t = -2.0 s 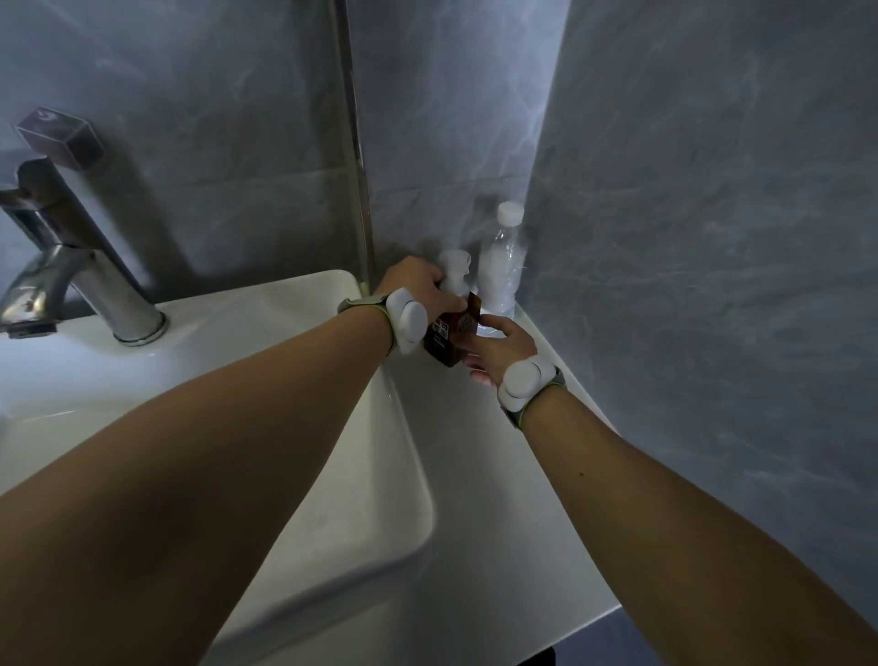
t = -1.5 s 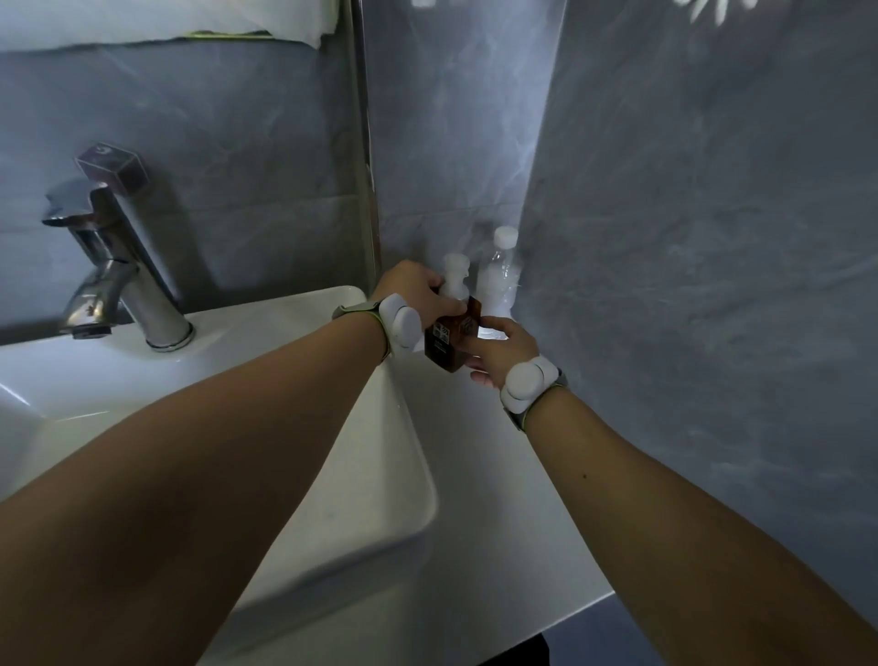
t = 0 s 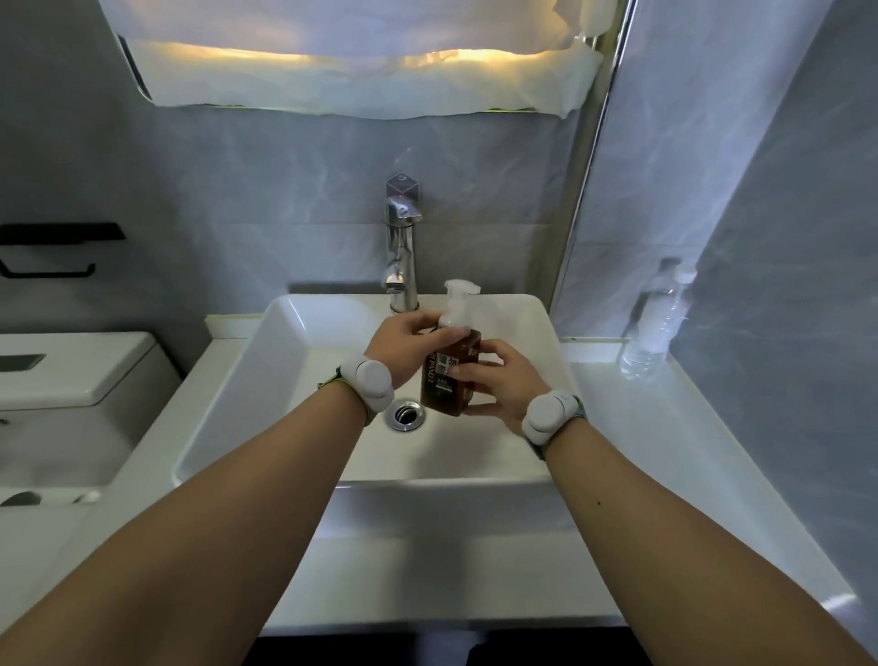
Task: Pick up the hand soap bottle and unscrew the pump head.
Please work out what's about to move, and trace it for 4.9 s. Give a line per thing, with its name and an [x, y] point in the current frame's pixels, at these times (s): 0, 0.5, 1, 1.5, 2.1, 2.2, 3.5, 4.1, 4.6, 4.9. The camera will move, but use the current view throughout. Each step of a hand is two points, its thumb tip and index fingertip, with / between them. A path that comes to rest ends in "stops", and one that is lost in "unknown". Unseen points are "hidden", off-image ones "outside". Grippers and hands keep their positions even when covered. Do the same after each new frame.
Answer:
brown soap bottle: [449, 375] [450, 388] stops
white pump head: [458, 303] [454, 321] [451, 313] [447, 315] [448, 319] [450, 319] [442, 312] [378, 265] [325, 303] [317, 376]
left hand: [463, 328]/[460, 320] [459, 348]/[456, 332] [461, 344]/[451, 330] [460, 346]/[442, 334] [461, 346]/[447, 327] [454, 346]/[449, 328] [467, 343]/[440, 315] [400, 268]/[388, 255] [338, 309]/[316, 308] [340, 370]/[315, 376]
right hand: [449, 374]/[462, 352] [446, 390]/[448, 360] [447, 389]/[450, 357] [447, 393]/[451, 361] [448, 391]/[454, 362] [448, 392]/[454, 363] [444, 398]/[455, 365] stops

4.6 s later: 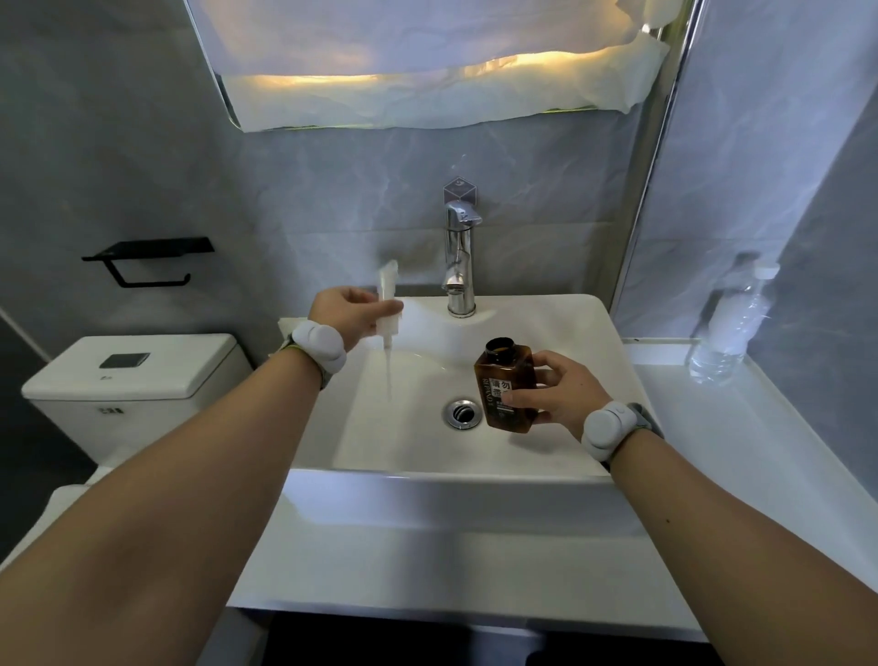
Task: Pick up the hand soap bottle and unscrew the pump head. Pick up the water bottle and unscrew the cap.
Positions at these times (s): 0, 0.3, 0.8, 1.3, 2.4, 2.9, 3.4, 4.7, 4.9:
brown soap bottle: [505, 389] [506, 388] [505, 386] [505, 385] [495, 412] [499, 412] [507, 414] stops
white pump head: [388, 305] [380, 374] [389, 395] [386, 409] hidden hidden hidden hidden hidden
left hand: [399, 311]/[380, 310] [401, 369]/[377, 375] [403, 402]/[373, 402] [413, 379]/[386, 381] [482, 430]/[479, 388] [499, 421]/[492, 369] [579, 338]/[582, 323] [746, 332]/[737, 306] [752, 332]/[743, 308]
right hand: [504, 400]/[512, 368] [504, 400]/[514, 368] [504, 398]/[514, 367] [503, 396]/[514, 364] [506, 423]/[506, 388] [513, 398]/[519, 373] [588, 326]/[584, 321] [726, 336]/[737, 339] [719, 337]/[730, 343]

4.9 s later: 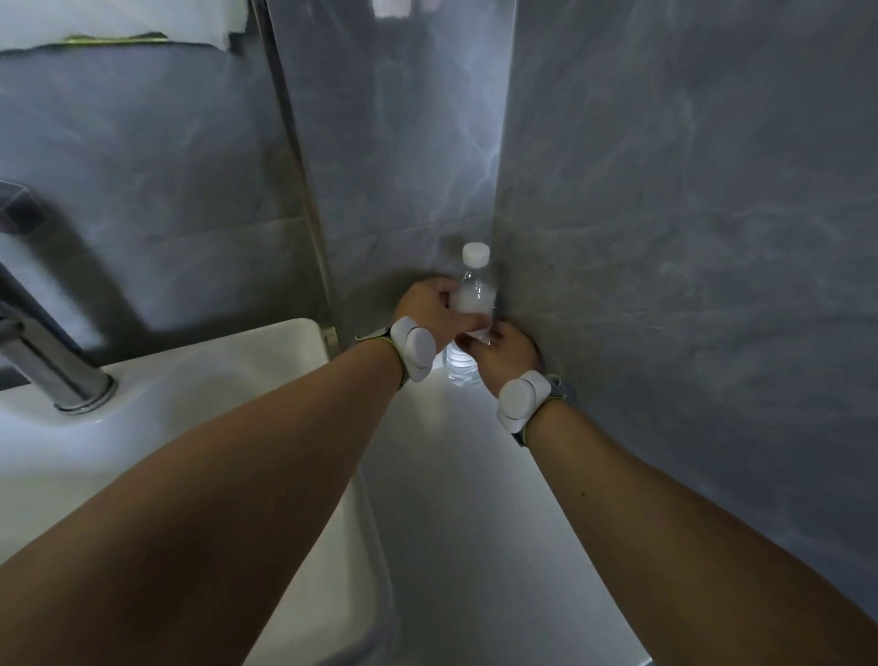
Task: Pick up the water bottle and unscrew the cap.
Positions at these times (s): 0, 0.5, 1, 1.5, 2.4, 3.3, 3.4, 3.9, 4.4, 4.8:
clear plastic water bottle: [469, 319] [466, 304] [422, 277] [241, 317] [212, 416] [200, 430] [201, 428] [203, 427] [203, 423] [200, 430]
white bottle cap: [476, 254] [473, 227] [424, 137] [208, 142] [150, 311] [143, 323] [138, 325] [136, 322] [112, 315] outside
left hand: [487, 324]/[470, 300] [484, 309]/[461, 280] [452, 258]/[411, 241] [246, 288]/[215, 260] [121, 312]/[152, 272] [131, 323]/[137, 316] [137, 323]/[128, 323] [126, 320]/[123, 316] [103, 316]/[86, 309] outside
right hand: [459, 337]/[474, 337] [455, 325]/[470, 319] [380, 310]/[417, 293] [191, 364]/[227, 334] [156, 457]/[202, 406] [151, 471]/[188, 430] [151, 477]/[188, 428] [152, 469]/[189, 430] [155, 475]/[195, 423] [156, 483]/[190, 435]

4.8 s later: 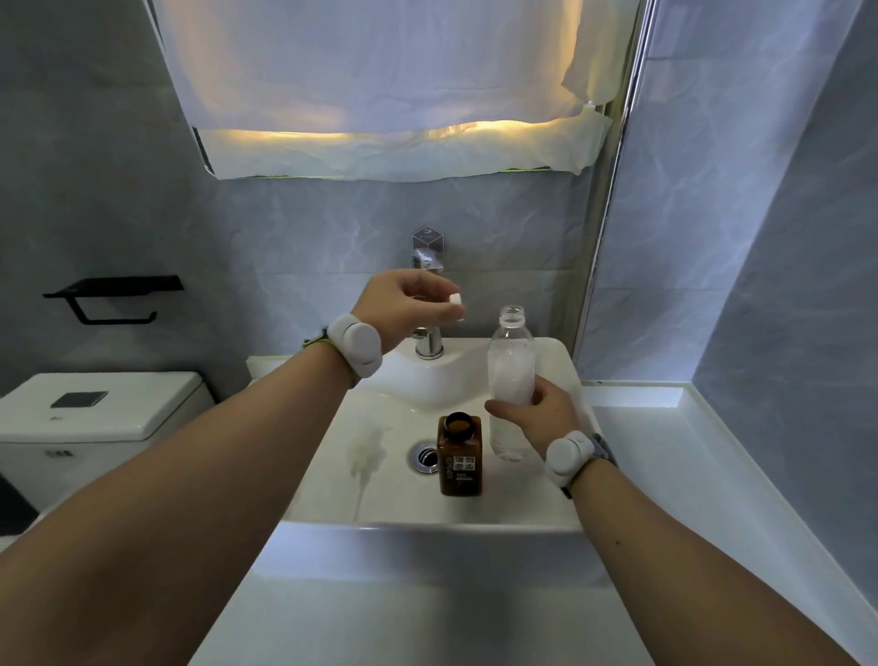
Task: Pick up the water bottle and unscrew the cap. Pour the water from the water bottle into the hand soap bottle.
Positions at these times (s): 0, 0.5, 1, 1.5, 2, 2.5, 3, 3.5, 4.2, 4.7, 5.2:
brown soap bottle: [460, 456] [460, 456] [460, 456] [460, 456] [432, 420] [407, 401] [406, 402] [405, 415] stops
clear plastic water bottle: [510, 382] [509, 381] [510, 381] [508, 381] [514, 377] [495, 369] [493, 362] [496, 368] [503, 365] stops
white bottle cap: [454, 302] [400, 434] [403, 454] [406, 474] [409, 493] stops
left hand: [462, 313]/[455, 296] [406, 449]/[396, 432] [406, 502]/[411, 476] [448, 476]/[439, 419] [438, 433]/[426, 395] [422, 396]/[412, 368] [420, 393]/[406, 370] [416, 407]/[410, 381] stops
right hand: [486, 403]/[505, 383] [483, 406]/[500, 388] [483, 406]/[501, 388] [482, 404]/[499, 387] [486, 388]/[506, 373] [467, 372]/[490, 352] [474, 380]/[492, 351] [482, 385]/[487, 346] [491, 381]/[486, 347] stops

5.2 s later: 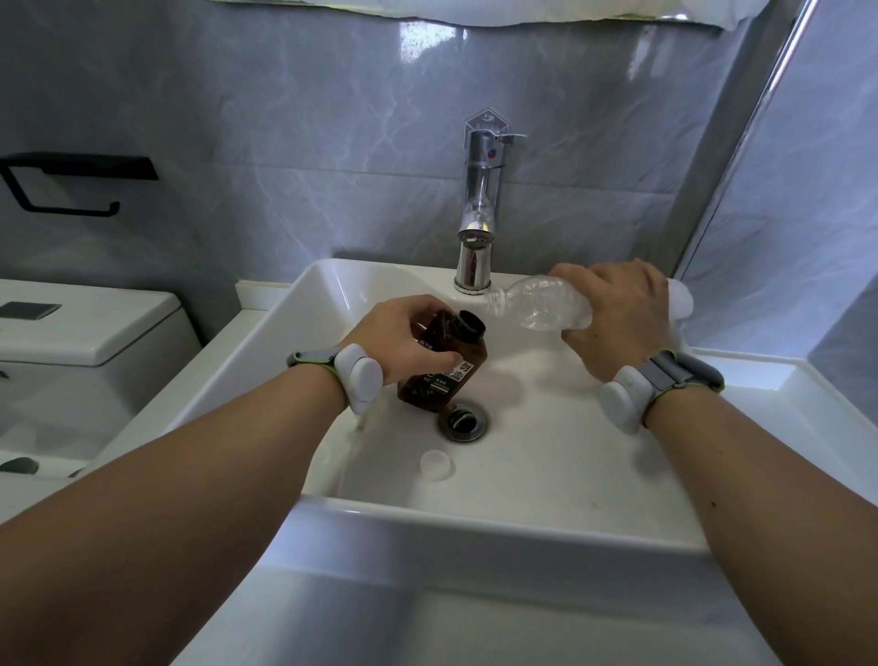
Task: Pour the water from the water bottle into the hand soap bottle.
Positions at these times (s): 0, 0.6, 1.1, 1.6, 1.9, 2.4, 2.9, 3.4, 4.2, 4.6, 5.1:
right hand: [564, 327]/[555, 284] [566, 321]/[558, 282] [570, 326]/[558, 281] [573, 324]/[559, 280] [574, 326]/[560, 279] [577, 324]/[560, 278] [576, 320]/[559, 274] [578, 326]/[558, 276] [584, 326]/[559, 275] stops

